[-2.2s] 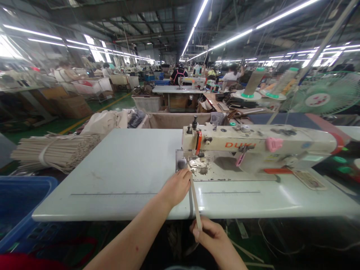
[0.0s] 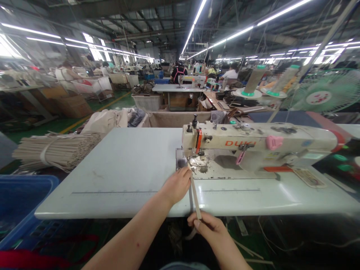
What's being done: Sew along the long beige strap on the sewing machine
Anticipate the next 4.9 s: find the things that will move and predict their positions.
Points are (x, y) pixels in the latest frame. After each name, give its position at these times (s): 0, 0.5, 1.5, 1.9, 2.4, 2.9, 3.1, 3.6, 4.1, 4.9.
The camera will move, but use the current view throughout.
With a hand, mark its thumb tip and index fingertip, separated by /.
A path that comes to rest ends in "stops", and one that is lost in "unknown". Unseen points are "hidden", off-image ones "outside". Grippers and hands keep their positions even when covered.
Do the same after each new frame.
right hand: (192, 218)/(190, 224) (196, 217)/(191, 229) (196, 217)/(193, 231) (192, 225)/(195, 236) (194, 211)/(189, 218) (195, 216)/(191, 229) (196, 216)/(193, 230) (195, 218)/(192, 231) (192, 219)/(188, 222) (194, 218)/(191, 227)

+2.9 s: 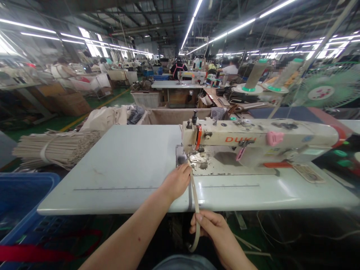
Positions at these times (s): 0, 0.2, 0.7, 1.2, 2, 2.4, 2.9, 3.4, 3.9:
right hand: (195, 211)/(192, 224) (196, 211)/(193, 225) (195, 213)/(192, 225) (192, 214)/(189, 217) (194, 213)/(191, 222) (198, 216)/(197, 210) (196, 215)/(193, 213) (194, 213)/(189, 230) (197, 216)/(193, 236)

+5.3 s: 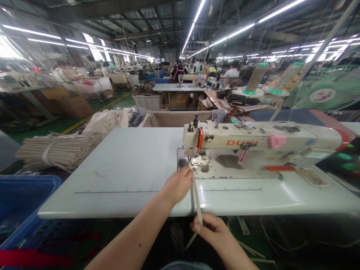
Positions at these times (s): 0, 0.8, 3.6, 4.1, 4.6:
right hand: (193, 222)/(196, 230) (196, 213)/(193, 219) unknown

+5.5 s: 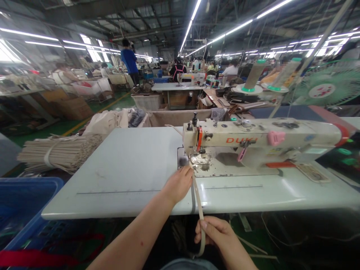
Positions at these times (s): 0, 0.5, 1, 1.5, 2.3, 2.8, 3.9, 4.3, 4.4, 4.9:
long beige strap: (199, 203) (199, 202) (199, 201) (199, 201) (199, 204) (199, 203) (199, 202) (198, 197) (196, 197) (198, 202)
right hand: (199, 218)/(196, 232) (198, 219)/(196, 233) (199, 223)/(196, 231) (196, 223)/(196, 230) (199, 217)/(196, 227) (198, 217)/(195, 229) (196, 222)/(196, 229) (194, 203)/(190, 202) (194, 202)/(190, 203) (197, 214)/(194, 226)

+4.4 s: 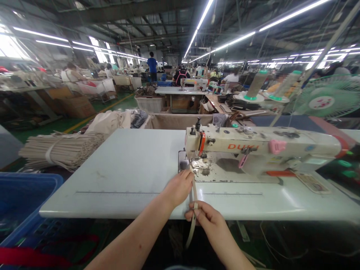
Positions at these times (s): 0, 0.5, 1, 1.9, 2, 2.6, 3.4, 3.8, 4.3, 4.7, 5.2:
long beige strap: (195, 201) (197, 207) stops
right hand: (194, 206)/(190, 207) (197, 219)/(193, 231) (197, 221)/(194, 236) (194, 230)/(195, 239) (195, 225)/(194, 233) (197, 221)/(193, 233) (197, 222)/(194, 237) (196, 221)/(194, 235) (194, 228)/(196, 239) (194, 213)/(191, 214) (197, 212)/(193, 224)

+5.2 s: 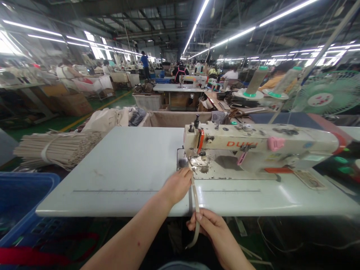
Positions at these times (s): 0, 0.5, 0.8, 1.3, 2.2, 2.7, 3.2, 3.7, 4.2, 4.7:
right hand: (196, 210)/(192, 221) (197, 217)/(194, 234) (197, 218)/(194, 237) (196, 223)/(193, 238) (196, 217)/(192, 227) (198, 218)/(194, 232) (196, 218)/(193, 233) (196, 220)/(194, 234) (194, 218)/(190, 220) (195, 217)/(192, 228)

